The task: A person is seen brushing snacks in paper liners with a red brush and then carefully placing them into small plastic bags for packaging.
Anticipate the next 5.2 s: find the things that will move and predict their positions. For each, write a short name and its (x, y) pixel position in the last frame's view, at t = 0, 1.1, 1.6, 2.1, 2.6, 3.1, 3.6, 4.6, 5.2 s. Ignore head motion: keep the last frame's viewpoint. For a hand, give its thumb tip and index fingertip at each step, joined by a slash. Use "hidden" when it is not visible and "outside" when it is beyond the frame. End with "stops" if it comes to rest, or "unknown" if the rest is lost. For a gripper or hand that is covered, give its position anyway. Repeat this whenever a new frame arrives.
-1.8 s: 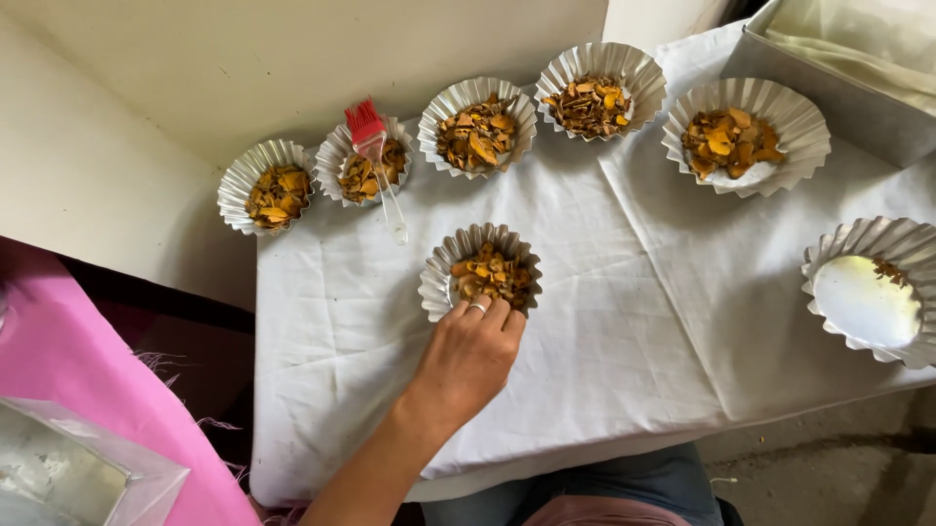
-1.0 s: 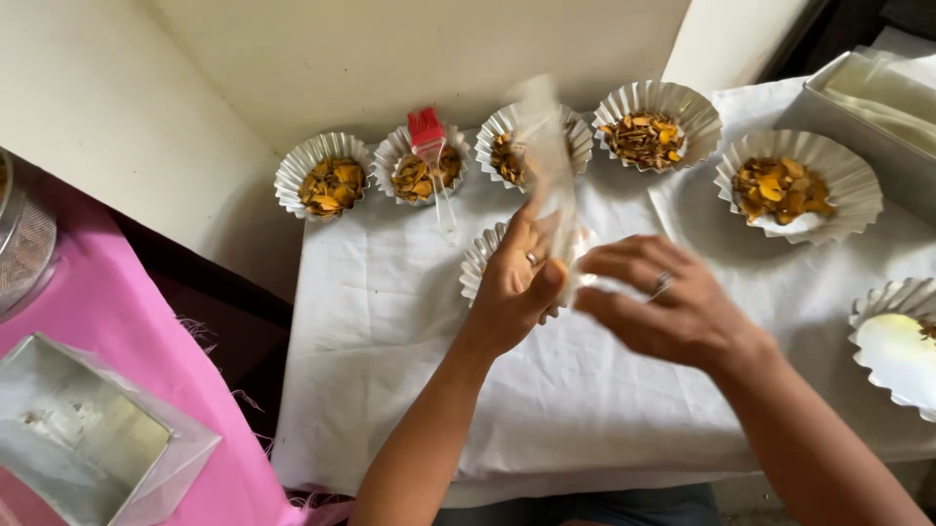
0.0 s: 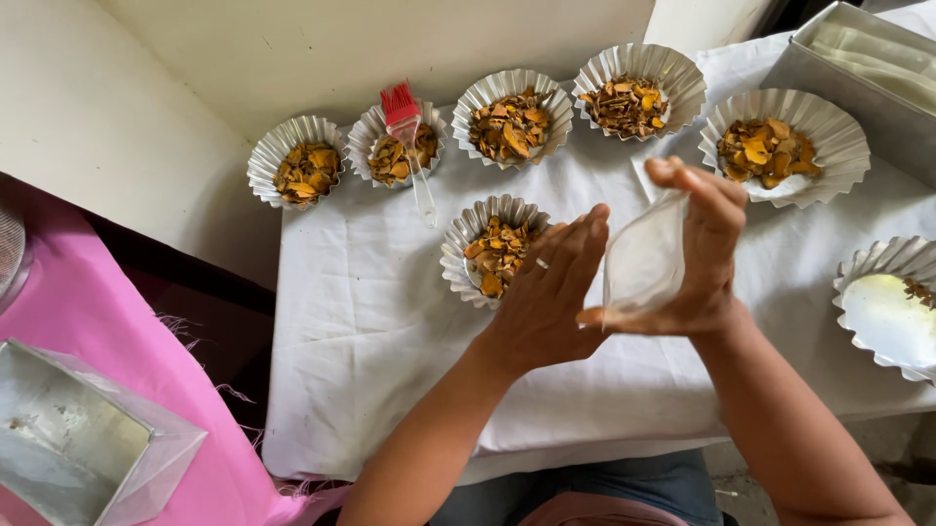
small clear plastic bag: (645, 260) (613, 210) (609, 210) (596, 218) (595, 217) (580, 233) (588, 218) (583, 228) (582, 230)
bunch of dried orange-brown snack chips: (500, 254) (500, 254) (526, 256) (528, 259) (525, 257) (526, 246) (521, 260) stops
left hand: (614, 303)/(603, 231) (490, 235)/(495, 217) (499, 270)/(504, 241) (516, 272)/(509, 240) (523, 260)/(506, 249) (561, 235)/(540, 218) (507, 260)/(493, 243) (513, 270)/(493, 253) (502, 273)/(482, 262)
right hand: (584, 318)/(684, 174) (586, 245)/(590, 158) (581, 254)/(584, 166) (574, 260)/(570, 174) (574, 260)/(571, 174) (555, 271)/(555, 181) (566, 264)/(575, 168) (564, 274)/(568, 180) (562, 276)/(565, 181)

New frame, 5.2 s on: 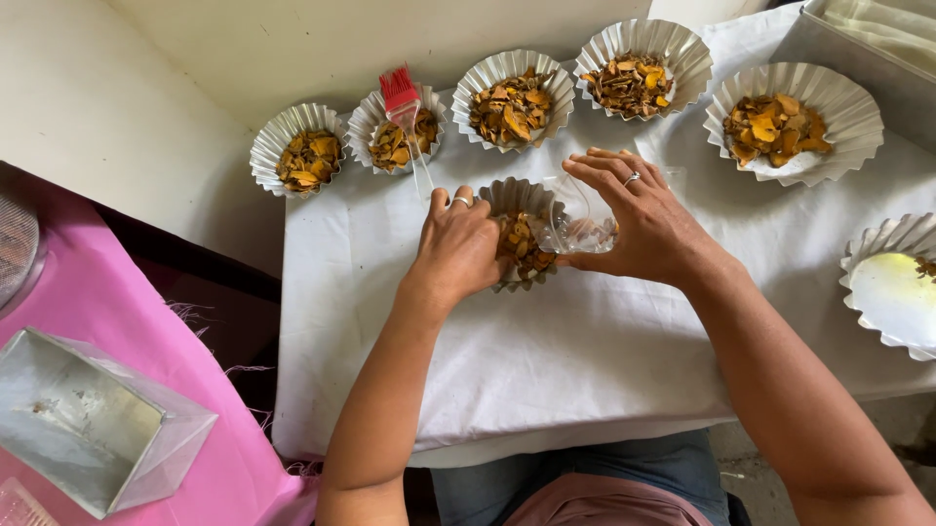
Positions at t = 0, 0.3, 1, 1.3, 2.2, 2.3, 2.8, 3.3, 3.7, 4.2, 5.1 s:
bunch of dried orange-brown snack chips: (521, 244) (523, 241) (526, 223) (528, 221) (528, 259) (527, 260) (486, 209) (526, 225) (515, 267) (526, 258) (523, 219)
left hand: (504, 260)/(484, 249) (506, 251)/(490, 245) (549, 237)/(526, 229) (554, 229)/(540, 215) (530, 264)/(510, 237) (528, 264)/(513, 239) (493, 222)/(476, 207) (552, 233)/(537, 210) (506, 241)/(504, 222) (505, 260)/(506, 251) (546, 219)/(543, 191)

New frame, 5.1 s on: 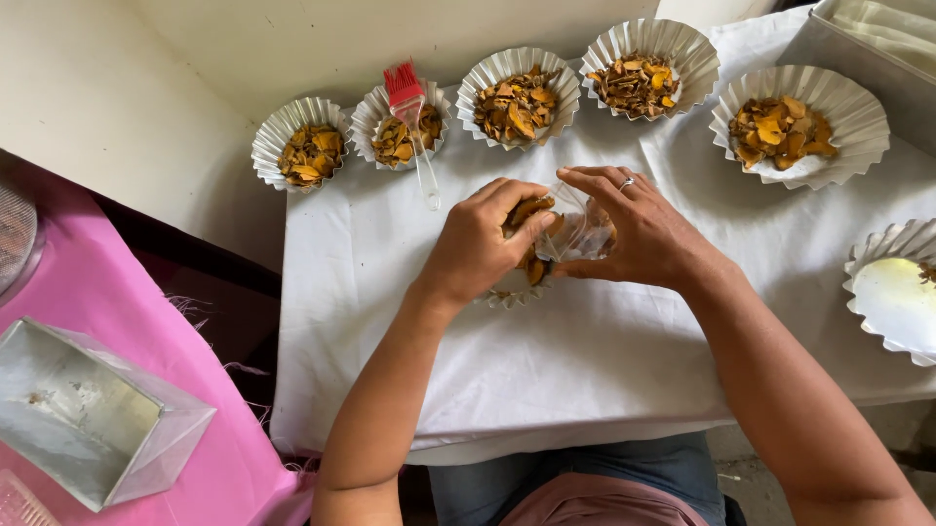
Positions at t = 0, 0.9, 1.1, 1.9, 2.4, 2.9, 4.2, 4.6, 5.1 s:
small clear plastic bag: (579, 225) (574, 222) (579, 221) (618, 191) (615, 204) (597, 217) (577, 218) (582, 209) (585, 207)
bunch of dried orange-brown snack chips: (528, 216) (532, 221) (536, 226) (609, 195) (614, 209) (601, 219) (571, 216) (575, 207) (578, 205)
left hand: (551, 217)/(549, 189) (531, 212)/(539, 163) (548, 213)/(554, 166) (523, 201)/(533, 180) (525, 277)/(527, 237) (532, 268)/(531, 245) (532, 204)/(552, 184) (503, 212)/(526, 193) (507, 253)/(518, 250)
right hand: (562, 274)/(564, 179) (559, 273)/(563, 179) (561, 270)/(566, 172) (579, 251)/(629, 130) (580, 255)/(609, 149) (568, 262)/(586, 163) (557, 261)/(570, 165) (566, 254)/(583, 155) (569, 255)/(585, 153)

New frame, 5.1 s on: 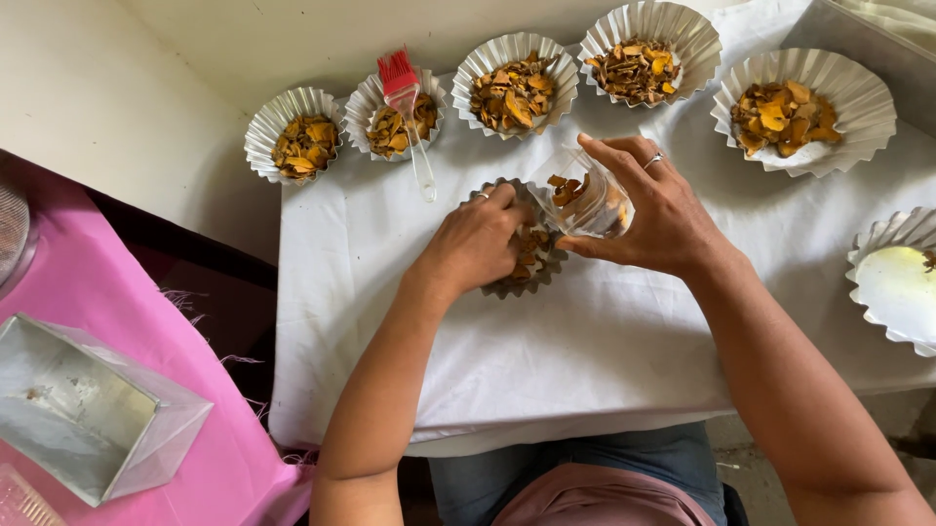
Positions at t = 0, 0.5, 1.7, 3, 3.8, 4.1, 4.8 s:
left hand: (505, 244)/(517, 241) (495, 274)/(515, 242) (506, 239)/(521, 229) (517, 274)/(520, 244) (506, 247)/(516, 244) (511, 249)/(515, 239) (529, 191)/(542, 171)
right hand: (568, 246)/(583, 141) (564, 246)/(581, 143) (562, 252)/(576, 149) (562, 245)/(576, 147) (560, 248)/(572, 147) (563, 249)/(571, 150) (557, 252)/(563, 154)

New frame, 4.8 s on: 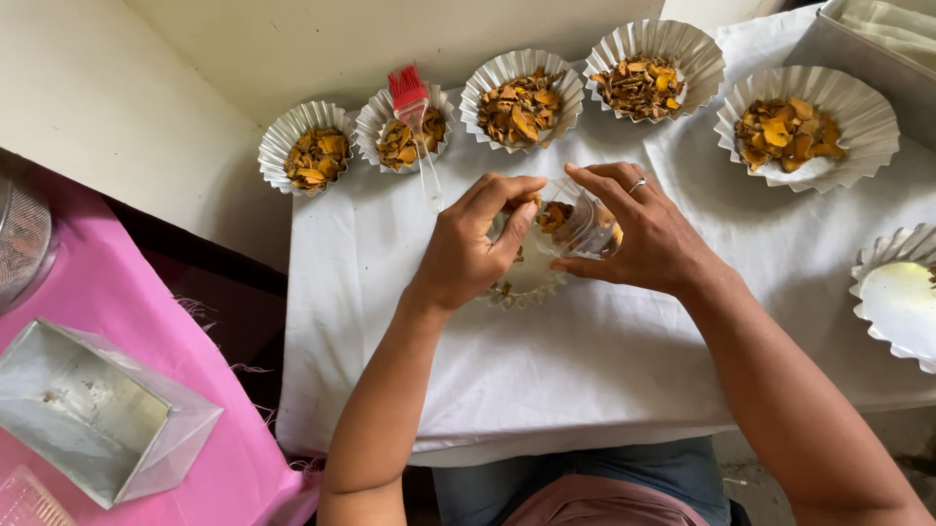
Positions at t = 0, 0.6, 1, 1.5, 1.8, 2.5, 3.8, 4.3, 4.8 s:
left hand: (533, 205)/(546, 186) (510, 258)/(524, 240) (488, 281)/(521, 251) (495, 260)/(512, 241) (507, 256)/(526, 227) (525, 269)/(540, 259) (510, 258)/(518, 254) (509, 242)/(526, 218) (567, 237)/(550, 200)
right hand: (561, 264)/(567, 169) (570, 253)/(587, 155) (568, 258)/(581, 161) (569, 258)/(582, 158) (567, 262)/(581, 162) (566, 259)/(580, 161) (572, 256)/(590, 156) (568, 259)/(582, 159) (564, 261)/(583, 162)

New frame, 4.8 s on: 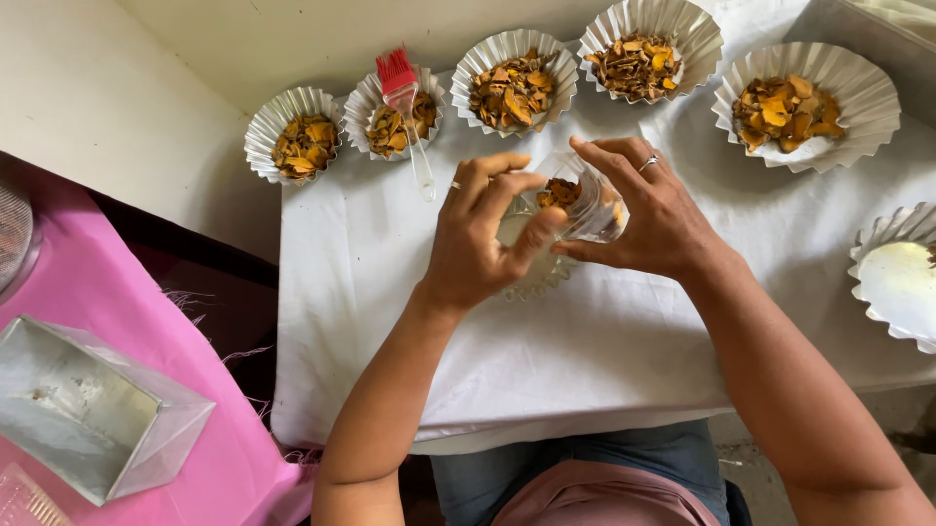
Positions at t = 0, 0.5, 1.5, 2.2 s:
small clear plastic bag: (581, 199) (578, 204) (596, 216) (588, 212)
bunch of dried orange-brown snack chips: (563, 197) (558, 204) (584, 216) (584, 215)
left hand: (560, 220)/(542, 183) (586, 236)/(570, 200) (580, 245)/(600, 230) (574, 224)/(559, 175)
right hand: (558, 246)/(576, 143) (559, 242)/(577, 146) (590, 198)/(596, 178) (587, 192)/(595, 187)

